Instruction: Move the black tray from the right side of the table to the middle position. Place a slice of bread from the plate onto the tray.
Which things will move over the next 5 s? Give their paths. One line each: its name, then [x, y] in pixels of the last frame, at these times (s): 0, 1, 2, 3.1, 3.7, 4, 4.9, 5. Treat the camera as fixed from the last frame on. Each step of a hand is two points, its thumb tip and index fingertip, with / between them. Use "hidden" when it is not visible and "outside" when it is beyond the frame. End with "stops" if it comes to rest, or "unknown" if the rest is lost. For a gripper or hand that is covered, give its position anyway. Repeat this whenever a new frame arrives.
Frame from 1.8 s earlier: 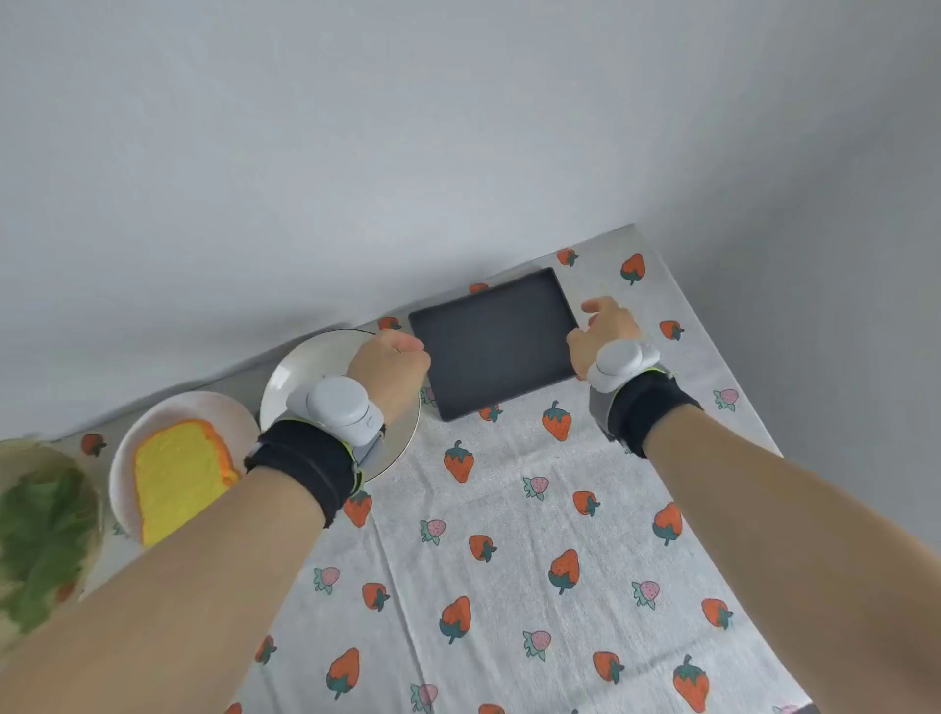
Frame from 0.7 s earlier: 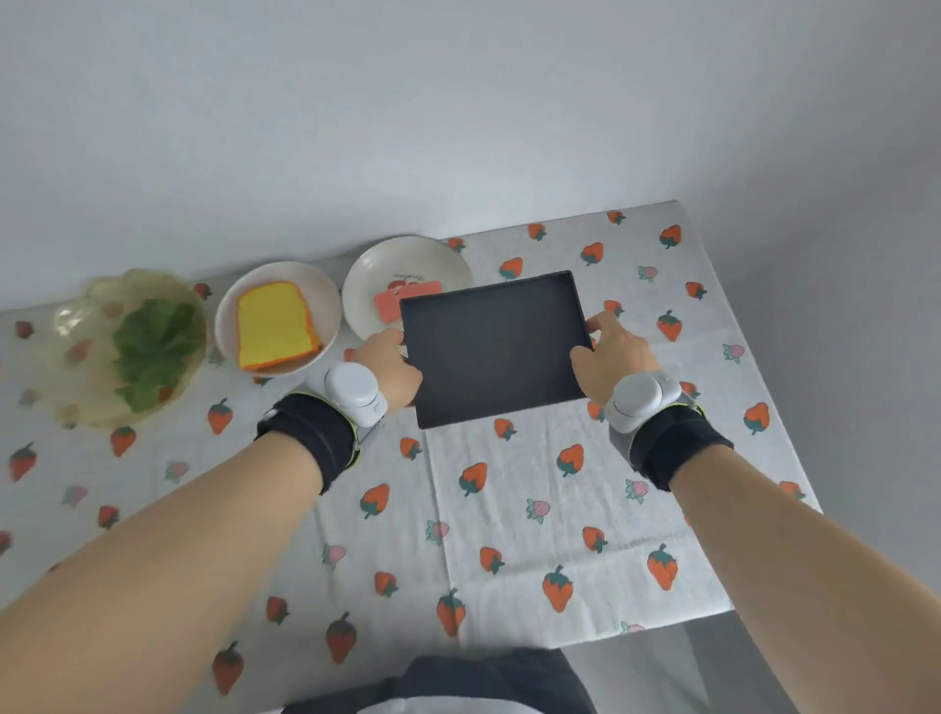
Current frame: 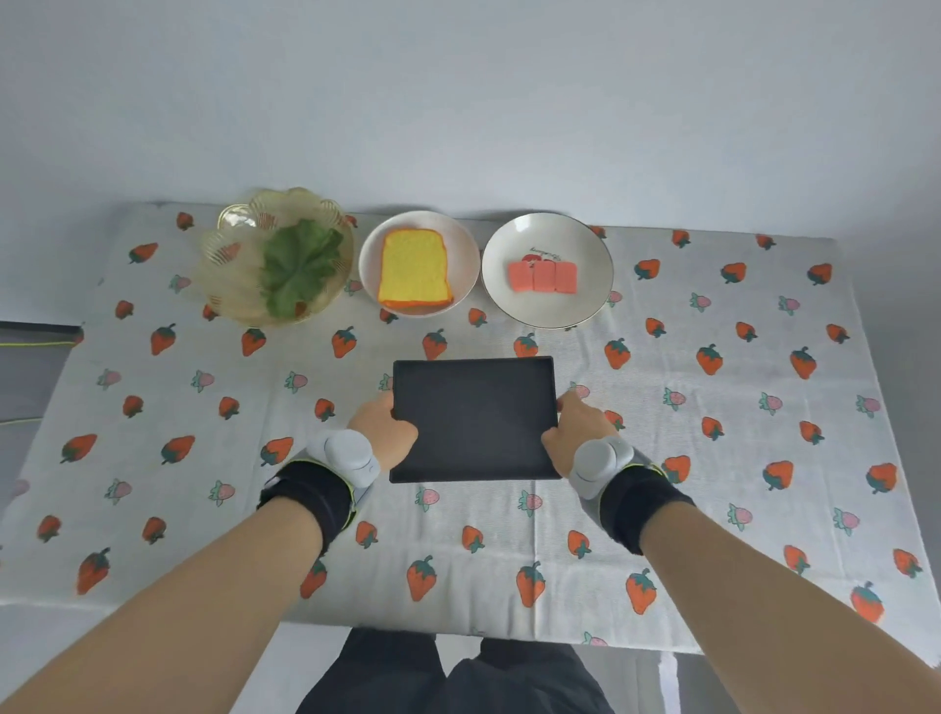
yellow bread slice: [415, 266] [415, 266] [415, 264] [461, 404] [468, 433] stops
left hand: [403, 432]/[412, 424] [382, 378]/[402, 367] [401, 280]/[379, 226] [424, 404]/[434, 364] [438, 443]/[441, 385] [432, 426]/[433, 379] [405, 312]/[424, 306] [435, 301]/[448, 289]
right hand: [560, 434]/[564, 408] [483, 378]/[478, 371] [422, 267]/[448, 242] [484, 401]/[487, 358] [489, 433]/[496, 386] [486, 409]/[491, 371] [448, 292]/[444, 299] [481, 284]/[475, 288]

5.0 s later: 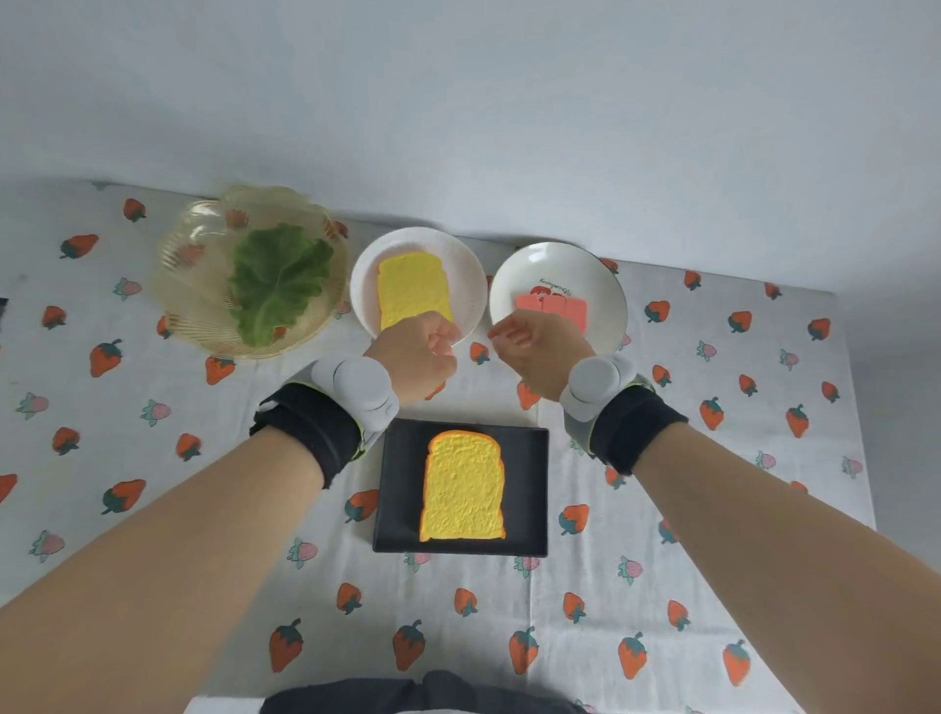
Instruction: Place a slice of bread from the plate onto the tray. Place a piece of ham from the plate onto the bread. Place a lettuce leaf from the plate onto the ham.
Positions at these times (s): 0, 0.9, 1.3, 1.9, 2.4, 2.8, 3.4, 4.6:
pink ham piece: [528, 306] [525, 311] [499, 409] [469, 488] stops
green lettuce leaf: [278, 280] [278, 280] [278, 280] [278, 280] [278, 280] [278, 280] [278, 280] [371, 304]
left hand: [445, 355]/[459, 338] [460, 329]/[477, 315] [442, 426]/[458, 412] [439, 513]/[446, 470] [425, 464]/[444, 454] [362, 391]/[377, 396] [261, 328]/[239, 297] [316, 272]/[294, 185]
right hand: [498, 338]/[489, 338] [522, 327]/[525, 284] [493, 437]/[494, 387] [471, 508]/[461, 454] [461, 460]/[460, 424] [392, 382]/[387, 387] [270, 326]/[283, 296] [395, 346]/[399, 346]

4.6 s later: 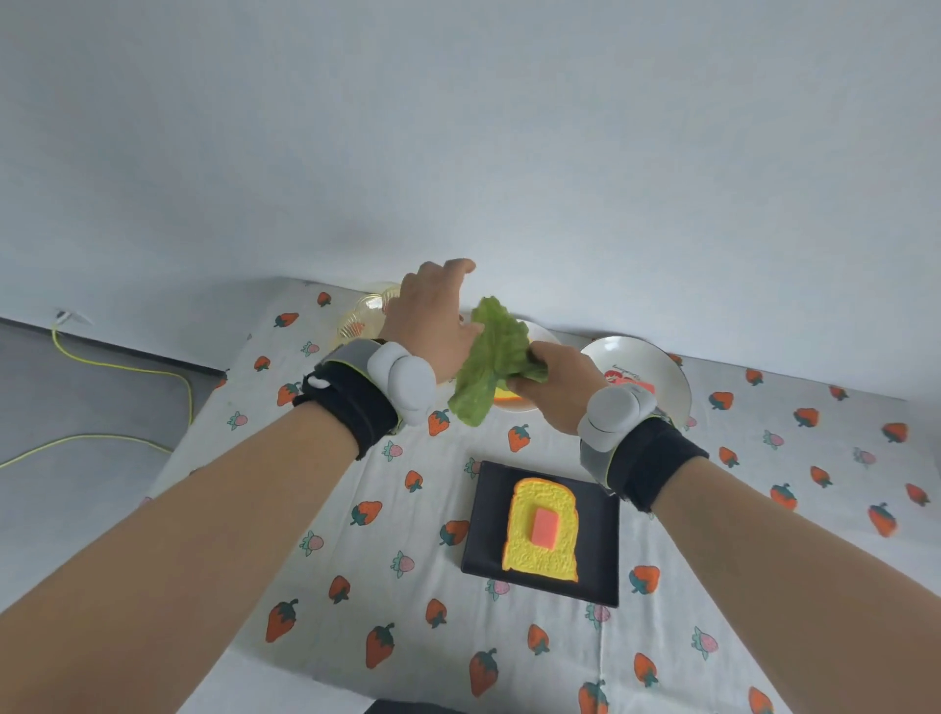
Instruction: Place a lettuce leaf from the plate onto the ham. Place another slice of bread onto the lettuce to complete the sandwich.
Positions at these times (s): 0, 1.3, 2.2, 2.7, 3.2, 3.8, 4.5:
green lettuce leaf: [493, 359] [553, 499] [547, 531] [545, 530] [543, 559] stops
left hand: [475, 325]/[469, 277] [535, 498]/[543, 488] [531, 512]/[529, 503] [529, 529]/[549, 511] [495, 478]/[510, 475] [491, 369]/[482, 335] [501, 374]/[487, 335]
right hand: [514, 378]/[517, 379] [568, 498]/[582, 484] [575, 512]/[578, 508] [581, 530]/[567, 524] [559, 492]/[536, 494] [533, 383]/[543, 350] [528, 371]/[549, 344]

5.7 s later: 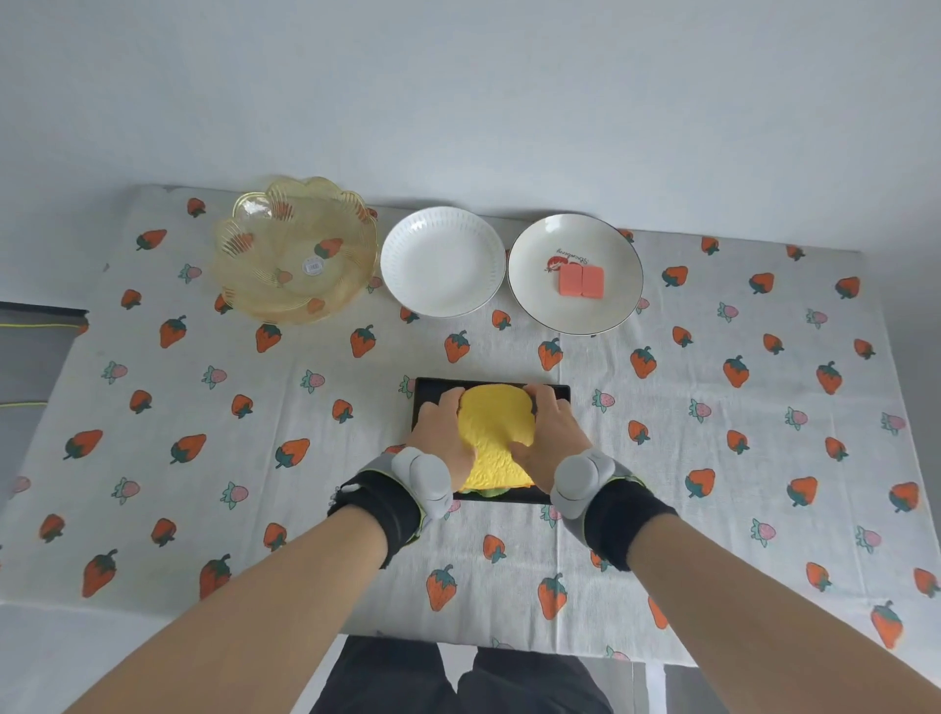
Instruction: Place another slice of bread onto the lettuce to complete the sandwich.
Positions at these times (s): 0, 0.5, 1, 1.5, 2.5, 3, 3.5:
black rectangular tray: [491, 440] [491, 440] [491, 440] [491, 440] [572, 364] [731, 278] [735, 278]
yellow bread slice: [496, 436] [493, 439] [492, 440] [700, 293] stops
left hand: [466, 444]/[457, 387] [475, 447]/[486, 399] [481, 454]/[488, 403] [431, 417]/[434, 395] [484, 373]/[481, 343] [665, 283]/[670, 280] [690, 274]/[677, 249]
right hand: [513, 444]/[526, 392] [516, 435]/[507, 401] [522, 430]/[498, 401] [554, 409]/[546, 405] [657, 384]/[665, 365] [817, 307]/[806, 286] [807, 301]/[800, 286]

